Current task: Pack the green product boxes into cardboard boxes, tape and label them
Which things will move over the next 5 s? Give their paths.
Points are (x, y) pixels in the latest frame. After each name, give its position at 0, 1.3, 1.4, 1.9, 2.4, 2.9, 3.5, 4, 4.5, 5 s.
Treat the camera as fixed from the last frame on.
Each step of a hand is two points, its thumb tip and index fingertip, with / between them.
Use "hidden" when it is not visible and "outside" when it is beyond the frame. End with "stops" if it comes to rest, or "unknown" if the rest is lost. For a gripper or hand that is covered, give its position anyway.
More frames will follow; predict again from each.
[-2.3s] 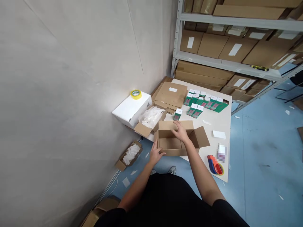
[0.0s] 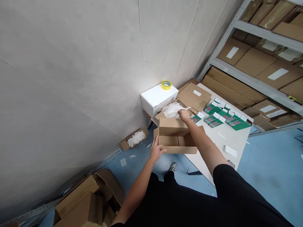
brown cardboard shipping box: (177, 139) (222, 147) (224, 145) (221, 142) (219, 140) (219, 140) (219, 140) (219, 140) (216, 143) (210, 134)
green product box: (197, 118) (197, 118) (197, 118) (197, 118) (198, 116) (192, 115) (195, 109) (209, 125) (199, 138) (199, 138)
white packing sheet: (181, 110) (211, 139) (211, 139) (211, 139) (211, 139) (211, 139) (211, 139) (211, 139) hidden hidden
left hand: (165, 151)/(164, 149) (202, 147)/(202, 145) (203, 145)/(203, 142) (202, 129)/(202, 125) (198, 113)/(198, 109) (195, 114)/(193, 110) (197, 102)/(196, 100) (208, 118)/(208, 116) (205, 145)/(205, 139) (200, 138)/(198, 136)
right hand: (180, 113)/(178, 114) (231, 152)/(233, 145) (230, 149)/(232, 143) (214, 123)/(213, 121) (205, 111)/(202, 111) (200, 108)/(196, 110) (208, 111)/(209, 110) (228, 130)/(231, 127) (233, 148)/(235, 144) (225, 136)/(227, 131)

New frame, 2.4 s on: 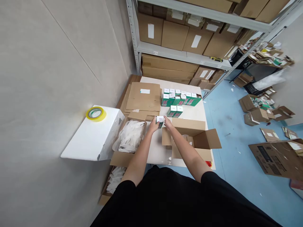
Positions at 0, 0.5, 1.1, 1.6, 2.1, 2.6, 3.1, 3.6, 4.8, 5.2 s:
brown cardboard shipping box: (189, 140) (189, 140) (189, 140) (189, 140) (191, 143) (183, 139) (180, 140) stops
green product box: (160, 121) (155, 122) (154, 116) (176, 124) (173, 139) stops
white packing sheet: hidden hidden hidden hidden hidden hidden (133, 137) (129, 139) (120, 142) (115, 141)
left hand: (158, 122)/(156, 116) (156, 122)/(153, 119) (149, 117)/(147, 114) (169, 127)/(168, 123) (182, 152)/(179, 145) (174, 148)/(172, 147) (130, 143)/(129, 135) (121, 149)/(124, 142) (110, 139)/(112, 138) (105, 138)/(106, 137)
right hand: (163, 116)/(161, 117) (157, 116)/(155, 119) (165, 117)/(166, 113) (191, 128)/(191, 120) (203, 141)/(202, 134) (193, 142)/(191, 132) (145, 141)/(145, 132) (123, 144)/(124, 138) (127, 134)/(127, 130) (121, 141)/(122, 129)

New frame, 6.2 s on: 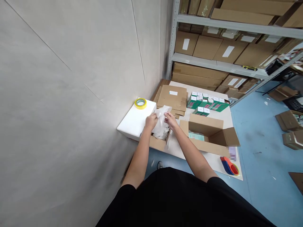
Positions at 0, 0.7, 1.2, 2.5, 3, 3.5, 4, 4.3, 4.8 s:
brown cardboard shipping box: (207, 134) (207, 134) (207, 134) (210, 134) (205, 132) (202, 131) (203, 131) (202, 133) (200, 131)
white packing sheet: (161, 121) (192, 122) (203, 128) (210, 131) (210, 131) (210, 131) (210, 131) hidden hidden
left hand: (156, 117)/(158, 118) (181, 122)/(184, 119) (183, 130)/(179, 125) (200, 141)/(194, 139) (191, 131)/(185, 125) (191, 132)/(193, 119) (201, 122)/(200, 114) (204, 140)/(200, 131) (196, 139)/(197, 130)
right hand: (164, 113)/(163, 115) (194, 119)/(195, 118) (207, 134)/(207, 129) (234, 140)/(226, 137) (225, 140)/(226, 137) (218, 139)/(223, 138) (216, 138)/(222, 135) (216, 138)/(222, 135) (228, 143)/(232, 138)

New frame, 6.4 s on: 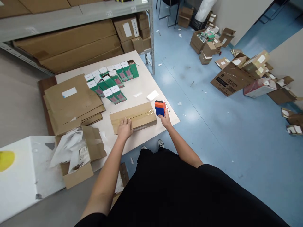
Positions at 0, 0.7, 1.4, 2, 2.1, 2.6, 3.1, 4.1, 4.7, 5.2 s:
brown cardboard shipping box: (134, 119) (133, 122) stops
blue and orange tape dispenser: (160, 108) (141, 114) (136, 114) (135, 115) (135, 115) (135, 113) (136, 116) (130, 118) (128, 117) (141, 111)
left hand: (132, 129)/(129, 119) (132, 132)/(131, 122) (123, 108)/(127, 108) (130, 109)/(130, 111) (130, 110)/(129, 111) (116, 103)/(117, 106) (95, 117)/(97, 119) (115, 125)/(118, 127) (123, 131)/(116, 120) (121, 131)/(115, 121)
right hand: (158, 114)/(160, 108) (136, 118)/(139, 113) (133, 119)/(135, 115) (134, 119)/(134, 115) (134, 120)/(134, 115) (134, 118)/(134, 114) (135, 119)/(138, 116) (125, 120)/(136, 118) (123, 120)/(133, 116) (137, 115)/(145, 110)

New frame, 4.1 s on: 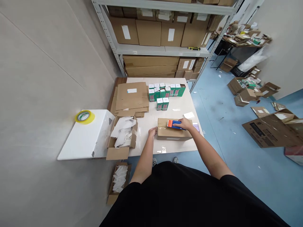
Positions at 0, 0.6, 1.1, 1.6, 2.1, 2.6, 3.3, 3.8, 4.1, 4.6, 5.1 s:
brown cardboard shipping box: (173, 129) (173, 130) (174, 130) (175, 128) (176, 128) (181, 128) (176, 127) (163, 130) (156, 131) (163, 129) (181, 127)
blue and orange tape dispenser: (175, 124) (174, 123) (184, 123) (205, 127) (199, 128) (202, 131) (202, 127) (169, 123) (155, 122) (160, 123) (193, 124)
left hand: (158, 125)/(157, 128) (164, 132)/(160, 121) (162, 131)/(160, 122) (163, 131)/(160, 121) (164, 131)/(159, 121) (167, 127)/(161, 121) (161, 125)/(155, 121) (150, 120)/(150, 120) (148, 120)/(145, 118) (151, 122)/(151, 121) (169, 121)/(168, 119)
right hand: (172, 124)/(179, 126) (172, 123)/(178, 124) (181, 124)/(188, 123) (203, 127)/(210, 128) (197, 128)/(203, 129) (200, 130)/(205, 132) (201, 125)/(205, 128) (167, 121)/(174, 122) (153, 121)/(160, 120) (159, 123)/(165, 122) (192, 123)/(198, 124)

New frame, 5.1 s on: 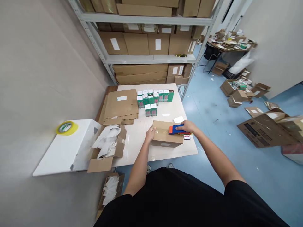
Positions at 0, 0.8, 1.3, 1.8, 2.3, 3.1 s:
brown cardboard shipping box: (167, 134) (155, 131) (146, 133) (153, 136) (164, 137) (158, 134)
blue and orange tape dispenser: (177, 130) (176, 130) (146, 128) (150, 130) (162, 134) (186, 136)
left hand: (155, 127)/(155, 126) (139, 126)/(141, 128) (137, 125)/(133, 121) (139, 128)/(137, 125) (149, 131)/(149, 129) (141, 129)/(142, 129)
right hand: (175, 129)/(182, 129) (176, 130)/(183, 132) (145, 127)/(151, 129) (148, 129)/(154, 129) (161, 134)/(167, 133) (185, 135)/(192, 136)

